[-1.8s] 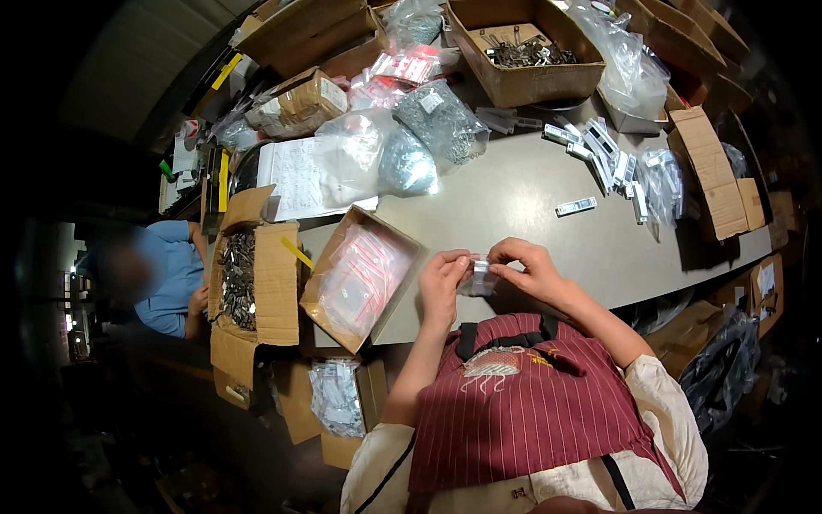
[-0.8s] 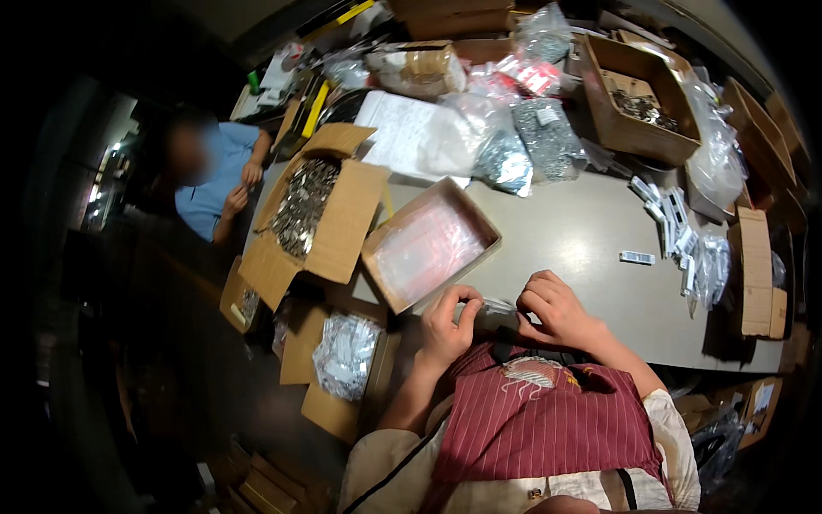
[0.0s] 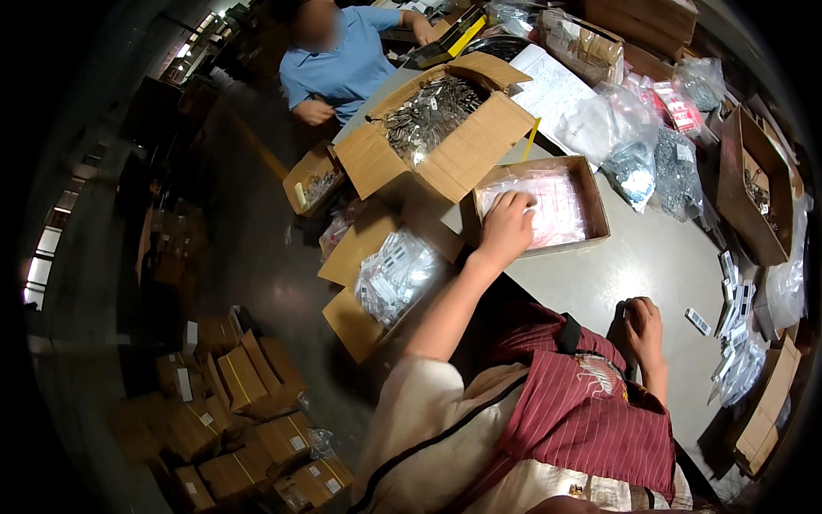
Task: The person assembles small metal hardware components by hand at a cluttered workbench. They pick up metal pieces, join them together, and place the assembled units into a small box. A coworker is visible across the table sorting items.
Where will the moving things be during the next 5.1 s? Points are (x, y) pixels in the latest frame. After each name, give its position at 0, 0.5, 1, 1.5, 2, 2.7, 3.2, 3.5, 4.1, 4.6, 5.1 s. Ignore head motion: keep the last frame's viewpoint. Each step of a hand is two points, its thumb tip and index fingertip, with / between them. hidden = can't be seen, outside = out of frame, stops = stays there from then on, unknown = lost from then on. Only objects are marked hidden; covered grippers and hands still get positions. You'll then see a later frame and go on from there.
small clear zip bag: hidden (531, 212) (536, 191) (578, 207) (622, 273) (612, 303) (619, 302) (625, 292) (626, 286) stops
few small screws: hidden hidden hidden hidden hidden hidden hidden hidden (664, 215) (658, 248) (658, 259)
left hand: (527, 214)/(527, 204) (537, 200)/(537, 200) (542, 176)/(533, 158) (573, 203)/(572, 171) (608, 274)/(614, 242) (625, 286)/(624, 284) (629, 295)/(618, 283) (627, 302)/(632, 282) (626, 291)/(635, 277) stops
right hand: (629, 319)/(629, 305) (631, 321)/(634, 310) (625, 314)/(640, 286) (618, 306)/(637, 275) (638, 289)/(638, 283) (623, 301)/(630, 288) (634, 306)/(639, 287) (640, 322)/(636, 295) (652, 224)/(667, 205) (634, 287)/(652, 259) (661, 282)/(670, 260)

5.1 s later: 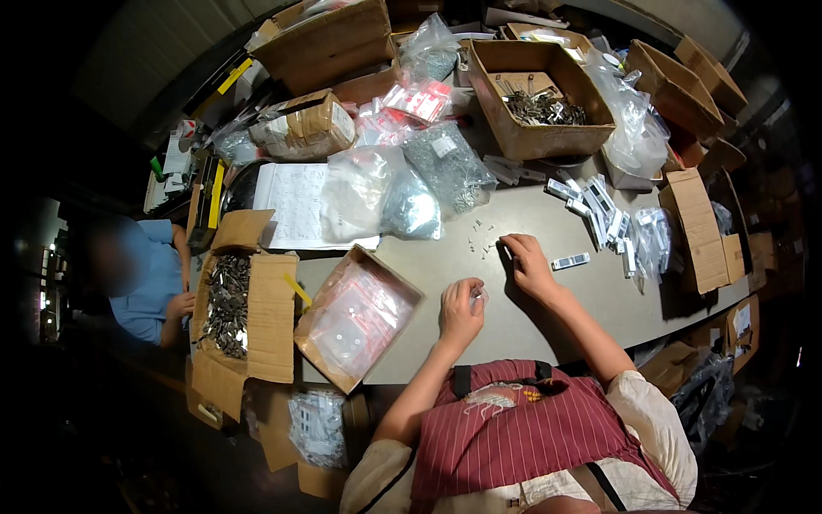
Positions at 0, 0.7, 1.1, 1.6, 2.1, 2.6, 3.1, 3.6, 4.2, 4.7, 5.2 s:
small clear zip bag: (477, 297) (458, 297) (461, 297) (466, 297) (473, 294) (470, 294) (471, 295) (465, 296) (478, 295) (469, 307) (476, 314)
few small screws: (493, 248) (491, 287) (483, 302) (484, 293) (492, 274) (497, 266) (475, 289) hidden hidden hidden hidden
pair of silver metal latches: hidden hidden hidden hidden hidden hidden hidden (613, 223) (512, 288) (500, 305) (510, 305)
left hand: (481, 298)/(478, 283) (468, 293)/(463, 282) (470, 294)/(468, 282) (470, 293)/(471, 280) (475, 294)/(474, 279) (476, 294)/(472, 281) (472, 295)/(468, 282) (472, 294)/(470, 283) (496, 298)/(485, 285) (492, 304)/(478, 294) (498, 323)/(488, 303)
right hand: (512, 262)/(504, 238) (506, 299)/(492, 280) (499, 312)/(486, 301) (493, 303)/(489, 293) (496, 280)/(491, 274) (497, 267)/(492, 257) (488, 293)/(483, 282) (593, 235)/(605, 222) (524, 291)/(511, 291) (513, 310)/(507, 304) (518, 317)/(513, 308)

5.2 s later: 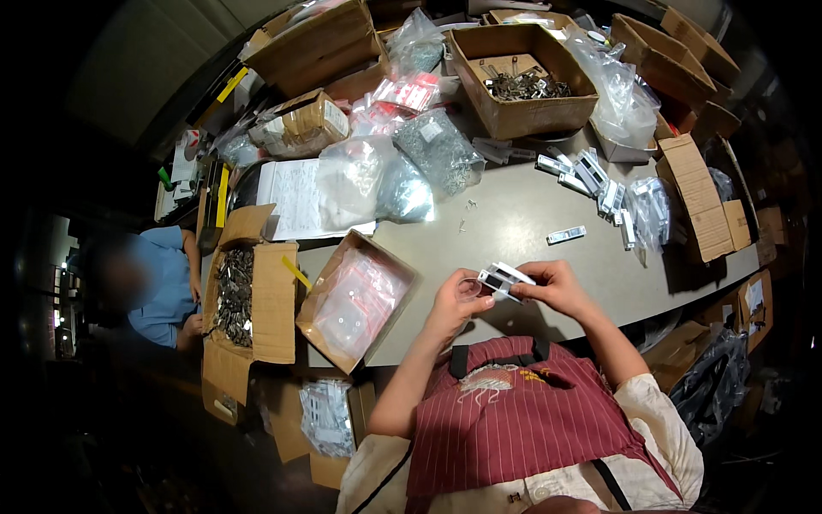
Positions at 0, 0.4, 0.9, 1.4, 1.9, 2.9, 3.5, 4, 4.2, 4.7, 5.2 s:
small clear zip bag: (471, 290) (477, 302) (471, 303) (469, 304) (469, 307) (492, 326) (477, 342) (477, 326) (473, 327) (478, 288) (487, 285)
pair of silver metal latches: (505, 280) (505, 296) (493, 288) (499, 290) (497, 291) (506, 312) (489, 285) (479, 321) (474, 328) (479, 288) (490, 288)
left hand: (493, 298)/(483, 280) (501, 314)/(496, 298) (493, 297)/(490, 292) (492, 298)/(490, 295) (491, 298)/(490, 294) (513, 337)/(514, 322) (506, 313)/(520, 308) (485, 294)/(501, 297) (465, 276)/(494, 281) (499, 293)/(499, 272) (476, 283)/(479, 266)
right hand: (513, 291)/(508, 283) (517, 300)/(510, 292) (506, 285)/(499, 283) (508, 295)/(503, 291) (511, 290)/(504, 290) (518, 317)/(515, 307) (493, 277)/(481, 255) (492, 291)/(480, 279) (490, 301)/(471, 279) (498, 283)/(495, 270) (505, 278)/(512, 266)

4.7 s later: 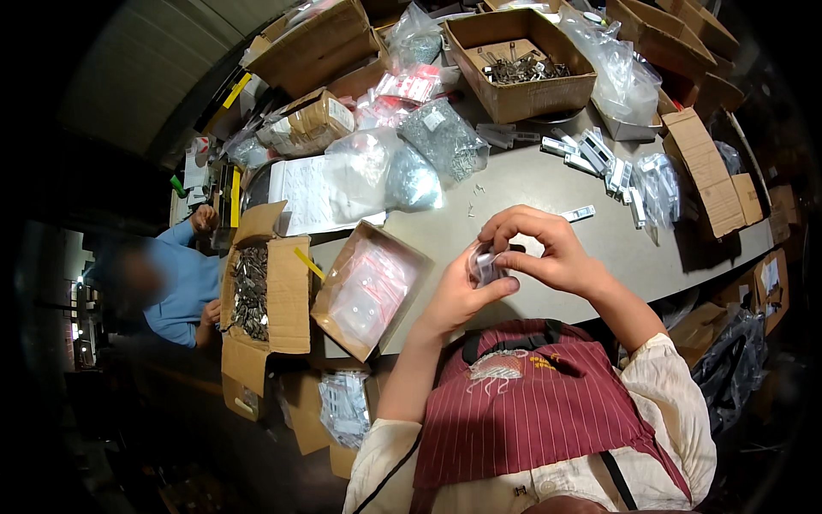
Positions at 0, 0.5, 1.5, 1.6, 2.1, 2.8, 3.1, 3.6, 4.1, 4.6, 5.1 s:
small clear zip bag: (484, 269) (493, 266) (499, 274) (499, 275) (459, 298) (323, 425) hidden hidden hidden hidden hidden
pair of silver metal latches: (485, 269) (496, 269) (501, 278) (501, 279) (459, 301) (325, 427) hidden hidden hidden hidden hidden
small clear zip bag: hidden hidden hidden hidden hidden (373, 283) (374, 282) (451, 281) (501, 285) (506, 303) (495, 287)
left hand: (505, 273)/(505, 253) (483, 264)/(485, 248) (474, 260)/(473, 254) (474, 260)/(473, 254) (445, 286)/(445, 284) (315, 404)/(315, 402) (336, 369)/(333, 365) (424, 297)/(422, 265) (479, 273)/(484, 263) (480, 271)/(475, 278) (487, 277)/(475, 280)
right hand: (503, 262)/(499, 250) (511, 258)/(516, 245) (512, 267)/(517, 254) (512, 266)/(516, 253) (468, 288)/(463, 281) (381, 282)/(378, 265) (366, 279)/(373, 274) (438, 261)/(440, 274) (493, 266)/(498, 280) (507, 300)/(506, 302) (513, 276)/(503, 257)

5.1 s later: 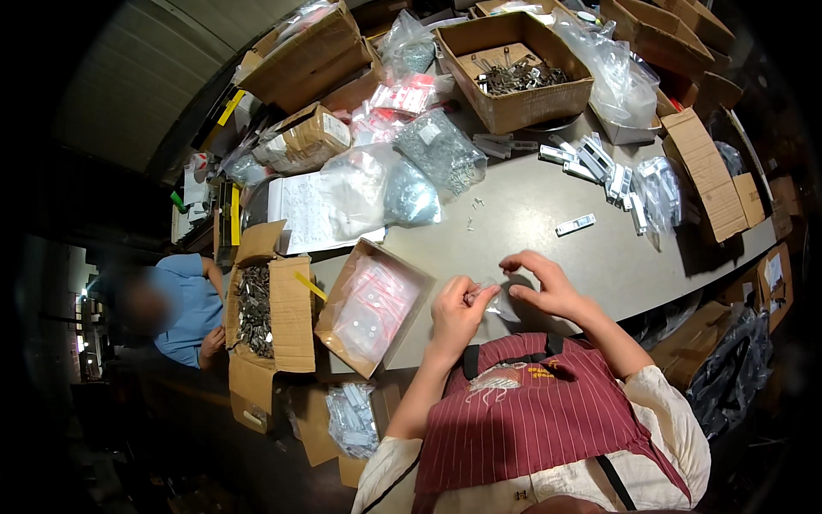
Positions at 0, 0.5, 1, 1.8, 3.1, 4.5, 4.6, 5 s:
small clear zip bag: (496, 302) (483, 282) (484, 275) (511, 264) (506, 282) (508, 280) (510, 279) (502, 275)
few small screws: (477, 204) (477, 204) (474, 206) (514, 250) hidden hidden hidden hidden
pair of silver metal latches: hidden hidden hidden hidden hidden (592, 247) (568, 259) (526, 272)
single silver metal latch: (574, 225) (574, 225) (574, 225) (574, 225) (574, 225) (574, 225) (543, 230) (529, 231)
left hand: (488, 291)/(476, 295) (479, 283)/(475, 264) (485, 277)/(482, 263) (515, 271)/(510, 257) (512, 280)/(511, 271) (517, 282)/(511, 273) (526, 281)/(518, 272) (521, 276)/(513, 267)
right hand: (514, 291)/(504, 272) (515, 306)/(485, 299) (486, 210)/(475, 203) (522, 251)/(519, 247) (582, 242)/(586, 228) (595, 260)/(593, 270) (576, 273)/(572, 280) (539, 285)/(530, 283)

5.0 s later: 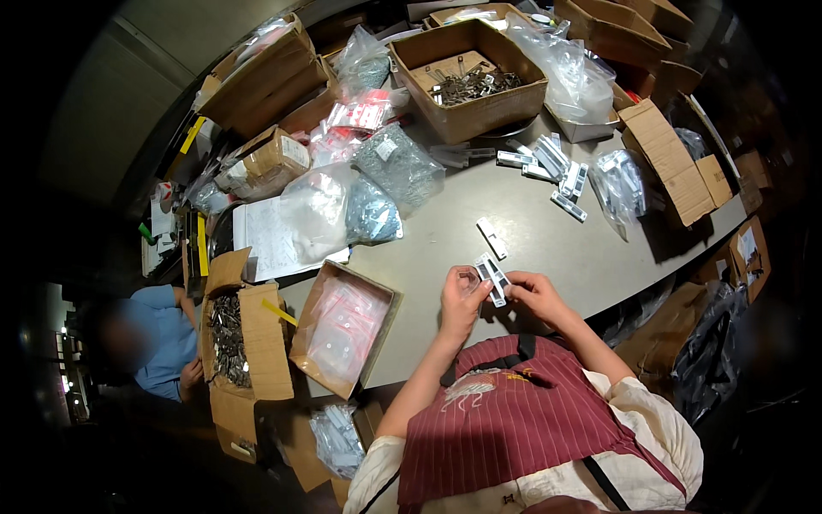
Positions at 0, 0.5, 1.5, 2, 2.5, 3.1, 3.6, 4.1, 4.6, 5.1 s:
small clear zip bag: (469, 284) (462, 284) (467, 287) (481, 322) (465, 326) (473, 325) (475, 327) (458, 326) (457, 310) (458, 319)
pair of silver metal latches: (492, 279) (488, 276) (491, 273) (496, 310) (468, 271) (475, 270) (472, 267) (458, 326) (461, 318) (459, 328)
left hand: (488, 283)/(479, 275) (483, 279)/(471, 271) (487, 281)/(477, 271) (492, 330)/(492, 316) (484, 295)/(499, 291) (498, 298)/(505, 285) (497, 293)/(508, 282) (466, 302)/(489, 267) (457, 305)/(463, 247) (465, 315)/(476, 260)
right hand: (506, 290)/(498, 289) (504, 281)/(497, 278) (501, 285)/(496, 284) (520, 314)/(518, 303) (464, 256)/(460, 246) (472, 250)/(468, 237) (469, 247)/(465, 234) (474, 308)/(454, 290) (471, 292)/(460, 278) (477, 311)/(464, 292)

